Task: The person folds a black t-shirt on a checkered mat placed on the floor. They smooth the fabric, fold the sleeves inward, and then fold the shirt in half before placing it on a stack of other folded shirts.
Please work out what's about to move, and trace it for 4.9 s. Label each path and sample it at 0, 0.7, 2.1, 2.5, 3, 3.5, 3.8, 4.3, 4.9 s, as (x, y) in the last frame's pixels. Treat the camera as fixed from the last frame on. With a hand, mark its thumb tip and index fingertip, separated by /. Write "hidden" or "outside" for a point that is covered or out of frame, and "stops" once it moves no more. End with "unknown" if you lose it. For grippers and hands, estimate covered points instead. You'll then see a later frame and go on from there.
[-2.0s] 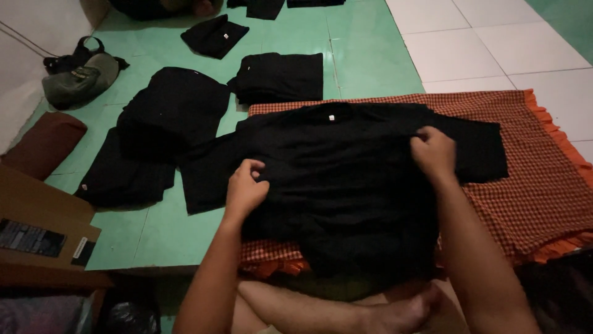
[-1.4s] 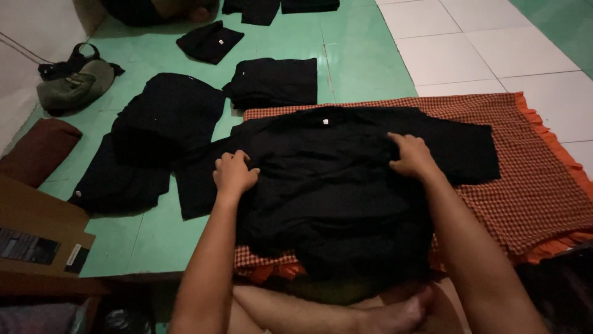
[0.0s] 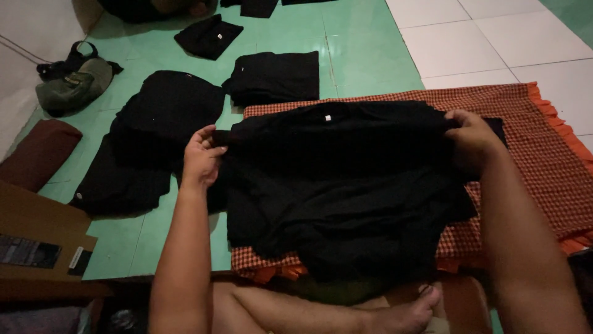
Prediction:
black t-shirt: (341, 197) (339, 194) (338, 189) (339, 187) (345, 188) (345, 185) (342, 190) (339, 185) (339, 190)
left hand: (230, 151)/(215, 126) (227, 137)/(226, 126) (233, 126)/(222, 121) (237, 134)/(238, 132) (329, 123)/(328, 109) (329, 113)/(323, 107) (331, 116)/(327, 103) (330, 217)/(322, 200) (252, 198)/(245, 191)
right hand: (443, 142)/(437, 127) (436, 126)/(446, 120) (409, 112)/(414, 103) (419, 116)/(418, 94) (425, 121)/(420, 94) (428, 120)/(423, 90) (422, 121)/(428, 101) (428, 143)/(436, 135) (278, 247)/(282, 218)

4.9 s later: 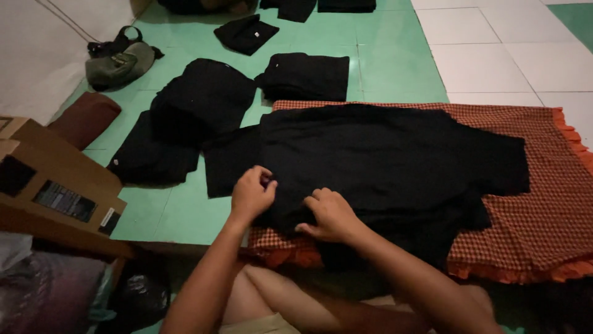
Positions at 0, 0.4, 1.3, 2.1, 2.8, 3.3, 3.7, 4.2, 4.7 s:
left hand: (279, 183)/(273, 177) (269, 172)/(264, 177) (260, 173)/(252, 169) (356, 120)/(357, 109) (355, 125)/(354, 110) (354, 117)/(353, 109) (355, 110)/(349, 106) (358, 107)/(351, 104) (350, 107)/(343, 101)
right hand: (300, 231)/(306, 205) (287, 217)/(285, 206) (280, 223)/(274, 213) (442, 123)/(457, 118) (447, 119)/(448, 108) (446, 118)/(450, 104) (443, 125)/(448, 108) (437, 125)/(444, 106) (388, 136)/(393, 112)

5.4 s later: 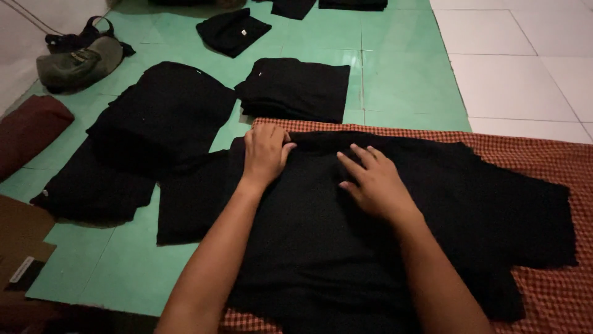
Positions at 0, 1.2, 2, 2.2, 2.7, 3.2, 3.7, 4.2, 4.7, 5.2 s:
black t-shirt: (357, 239) (348, 236) (354, 241) (350, 244) (354, 250) (351, 258) (351, 287) (354, 291) (356, 293) (357, 247)
left hand: (295, 145)/(285, 140) (248, 133)/(229, 135) (335, 203)/(314, 155) (333, 201)/(315, 158) (313, 288)/(310, 240) outside/(300, 331) outside outside outside (237, 193)/(243, 192)
right hand: (344, 184)/(339, 155) (337, 193)/(338, 157) (395, 171)/(406, 147) (396, 171)/(410, 142) (416, 232)/(432, 196) outside outside outside outside (483, 200)/(480, 197)

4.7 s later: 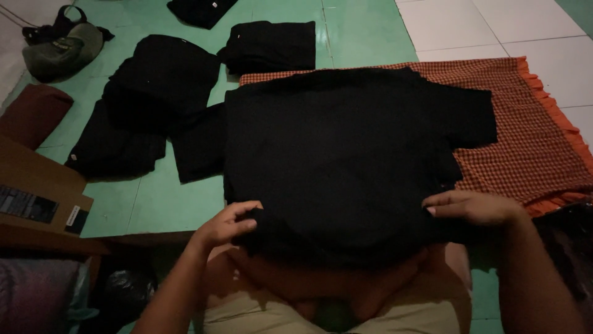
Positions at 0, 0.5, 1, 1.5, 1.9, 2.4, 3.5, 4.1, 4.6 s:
black t-shirt: (339, 169) (338, 152) (337, 152) (341, 160) (345, 161) (349, 161) (342, 172) (343, 152) (333, 145)
left hand: (258, 221)/(258, 225) (239, 124)/(242, 128) (201, 125)/(205, 123) (273, 133)/(269, 117) (270, 137)/(263, 128) (249, 208)/(240, 202) (262, 169)/(256, 165) (250, 109)/(236, 116) (254, 92)/(244, 99)
right hand: (430, 209)/(420, 206) (423, 98)/(421, 98) (427, 105)/(415, 101) (412, 115)/(414, 108) (426, 140)/(433, 125) (467, 163)/(477, 168) (405, 146)/(404, 145) (407, 86)/(416, 85) (382, 74)/(389, 77)

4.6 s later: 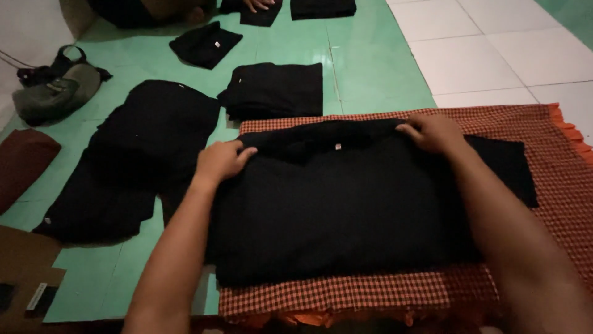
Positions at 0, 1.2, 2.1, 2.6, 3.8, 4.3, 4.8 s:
black t-shirt: (345, 206) (343, 205) (348, 206) (346, 206) (351, 199) (355, 198) (352, 204)
left hand: (256, 148)/(244, 153) (225, 153)/(222, 163) (266, 156)/(265, 151) (378, 134)/(385, 127) (370, 123)/(371, 119) (425, 192)/(411, 179) (382, 252)/(386, 248)
right hand: (400, 127)/(407, 129) (435, 135)/(439, 130) (474, 138)/(477, 135) (497, 157)/(494, 143) (512, 147)/(494, 141) (491, 175)/(488, 162) (464, 246)/(459, 228)

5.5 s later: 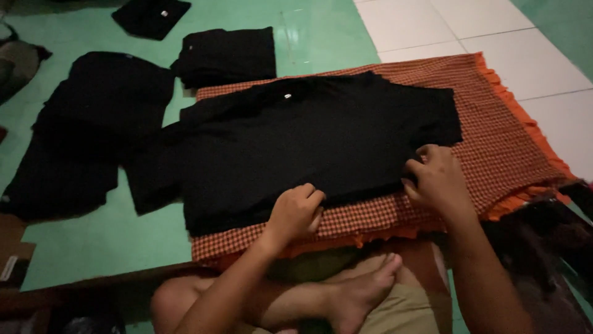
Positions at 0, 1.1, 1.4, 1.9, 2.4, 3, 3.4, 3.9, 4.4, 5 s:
black t-shirt: (298, 150) (298, 156) (295, 158) (305, 148) (294, 146) (293, 143) (289, 145) (284, 147) stops
left hand: (317, 210)/(318, 203) (188, 228)/(198, 220) (186, 217)/(189, 209) (181, 137)/(177, 125) (168, 132)/(161, 130) (147, 132)/(141, 133) (139, 149)/(131, 138) (141, 145)/(131, 141) (134, 148)/(139, 143) (137, 140)/(136, 139)
right hand: (405, 185)/(408, 170) (259, 213)/(256, 210) (248, 194)/(248, 185) (230, 121)/(230, 108) (224, 96)/(223, 91) (209, 121)/(208, 105) (179, 170)/(174, 157) (169, 195)/(170, 173) (148, 189)/(153, 183) (156, 180)/(154, 175)

